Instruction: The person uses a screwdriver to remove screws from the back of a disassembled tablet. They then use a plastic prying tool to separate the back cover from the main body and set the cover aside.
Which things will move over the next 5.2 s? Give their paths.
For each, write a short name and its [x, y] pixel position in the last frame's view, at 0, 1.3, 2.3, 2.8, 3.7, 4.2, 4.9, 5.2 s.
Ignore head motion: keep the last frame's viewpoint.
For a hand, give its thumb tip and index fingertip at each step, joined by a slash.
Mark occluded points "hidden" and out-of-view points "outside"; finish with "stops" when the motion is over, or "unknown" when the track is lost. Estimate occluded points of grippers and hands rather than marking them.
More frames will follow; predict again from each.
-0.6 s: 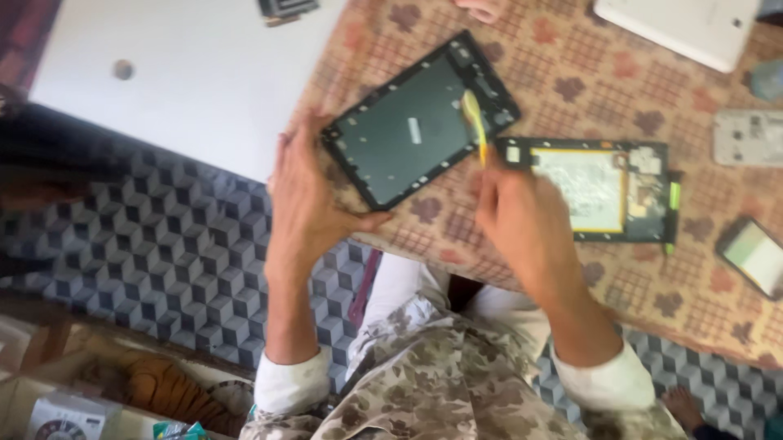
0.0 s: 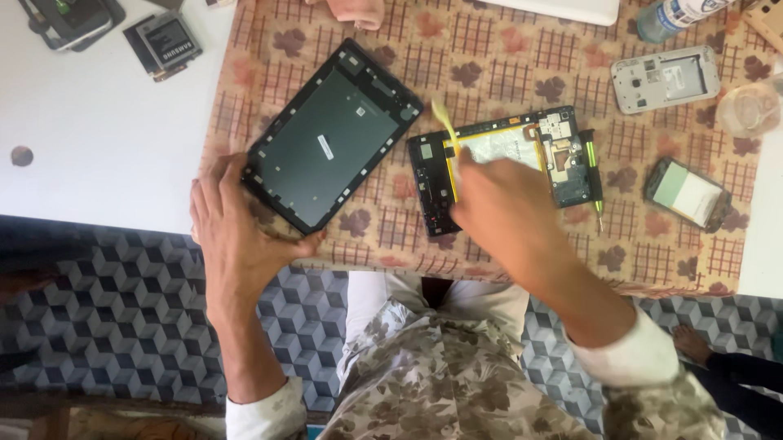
dark gray Samsung tablet back cover: [333, 137] [536, 227] [465, 136] [507, 154] [487, 179] [473, 184] [250, 145] [245, 137]
opened tablet body with yellow-edged battery: [502, 171] [502, 171] [502, 171] [502, 171] hidden hidden [260, 157] [271, 178]
yellow toothbrush: [455, 144] [681, 127] [669, 140] stops
green and black screwdriver: [593, 177] [593, 177] [569, 170] [630, 174] stops
left hand: [319, 240]/[237, 158] [375, 226]/[389, 209] [470, 221]/[437, 88] [507, 232]/[483, 115] [502, 227]/[444, 122] [457, 250]/[426, 143] [308, 206]/[174, 163] [252, 178]/[175, 177]
right hand: [475, 200]/[472, 176] [628, 230]/[654, 204] [559, 232]/[568, 207] [643, 216]/[654, 198] [553, 216]/[575, 187] [530, 222]/[553, 186] [577, 209]/[590, 195] [603, 210]/[612, 203]

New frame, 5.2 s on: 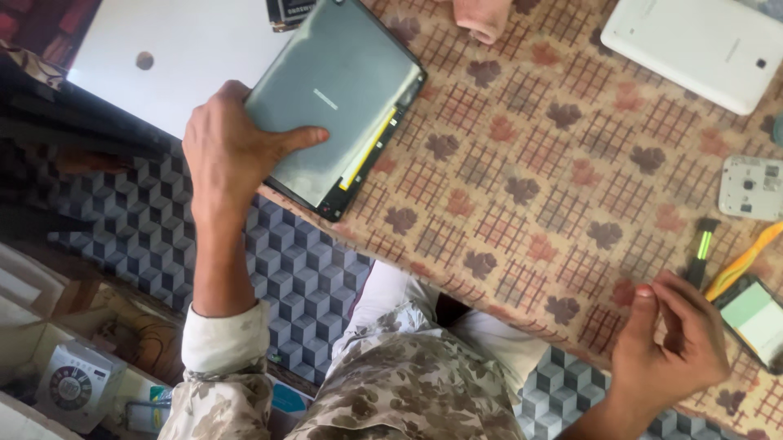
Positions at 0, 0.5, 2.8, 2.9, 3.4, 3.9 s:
dark gray Samsung tablet back cover: [329, 101] [327, 125] [368, 133] [369, 132] [331, 123] [373, 126]
left hand: [321, 139]/[258, 115] [277, 151]/[274, 150] [397, 189]/[338, 103] [405, 178]/[344, 96] [349, 126]/[346, 92] [405, 175]/[351, 88]
right hand: [646, 291]/[658, 287] [660, 293]/[665, 287] [695, 297]/[701, 289] [689, 298]/[694, 288] [682, 309]/[684, 302] [671, 309]/[673, 307]

